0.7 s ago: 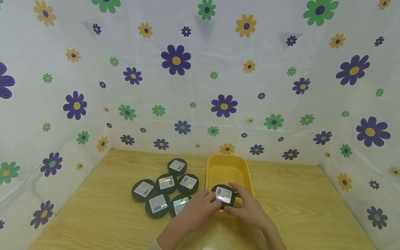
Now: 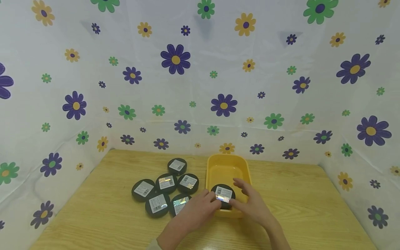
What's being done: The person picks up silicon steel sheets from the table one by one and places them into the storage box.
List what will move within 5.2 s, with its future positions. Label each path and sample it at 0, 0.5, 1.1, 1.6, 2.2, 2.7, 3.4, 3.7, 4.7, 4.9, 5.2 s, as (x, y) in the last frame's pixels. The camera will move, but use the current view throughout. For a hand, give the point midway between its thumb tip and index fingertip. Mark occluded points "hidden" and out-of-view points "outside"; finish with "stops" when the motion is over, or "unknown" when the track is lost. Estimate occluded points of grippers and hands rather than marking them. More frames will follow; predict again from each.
right hand: (223, 185) (231, 184) (240, 200) (236, 204) (235, 204) stops

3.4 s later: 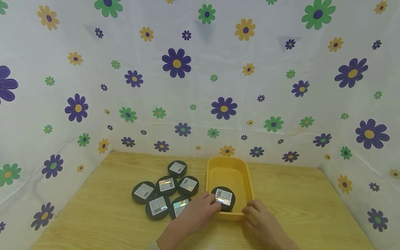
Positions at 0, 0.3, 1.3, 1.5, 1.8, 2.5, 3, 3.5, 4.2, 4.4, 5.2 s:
left hand: (209, 206) (209, 206) (208, 206) (208, 205) (206, 204) (196, 193) (183, 189) (171, 189) (167, 192) (166, 193) (165, 195)

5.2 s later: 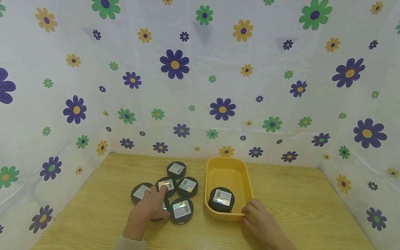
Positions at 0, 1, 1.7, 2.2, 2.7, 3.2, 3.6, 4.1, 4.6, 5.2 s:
black round silicon steel sheet with label: (158, 208) (157, 208) (158, 208) (158, 208) (159, 209) (159, 210) (159, 209) (160, 209) (160, 207) (164, 199)
left hand: (164, 197) (162, 199) (162, 197) (163, 196) (164, 196) (164, 199) (162, 202) (161, 204) (161, 203) (164, 193)

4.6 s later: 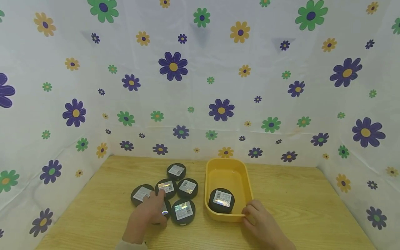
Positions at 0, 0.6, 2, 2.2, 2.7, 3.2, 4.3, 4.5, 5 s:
black round silicon steel sheet with label: (160, 209) (164, 200) (187, 175) (194, 170) (207, 168) (215, 172) (218, 173) (218, 174) (218, 177)
left hand: (161, 205) (164, 195) (188, 171) (193, 166) (205, 165) (213, 168) (217, 171) (216, 173) (215, 175)

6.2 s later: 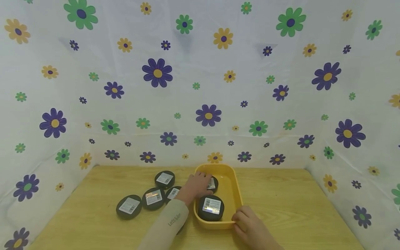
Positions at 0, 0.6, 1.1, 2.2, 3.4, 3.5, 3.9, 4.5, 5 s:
left hand: (204, 180) (204, 181) (204, 180) (203, 180) (202, 176) (201, 175) (199, 172) (187, 174) (177, 181)

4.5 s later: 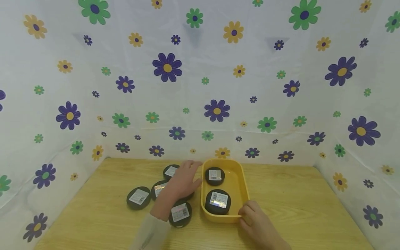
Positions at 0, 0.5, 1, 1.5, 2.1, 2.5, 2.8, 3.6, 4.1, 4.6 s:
left hand: (195, 168) (185, 174) (182, 180) (183, 184) (184, 189) (185, 198) (185, 203) (183, 204) stops

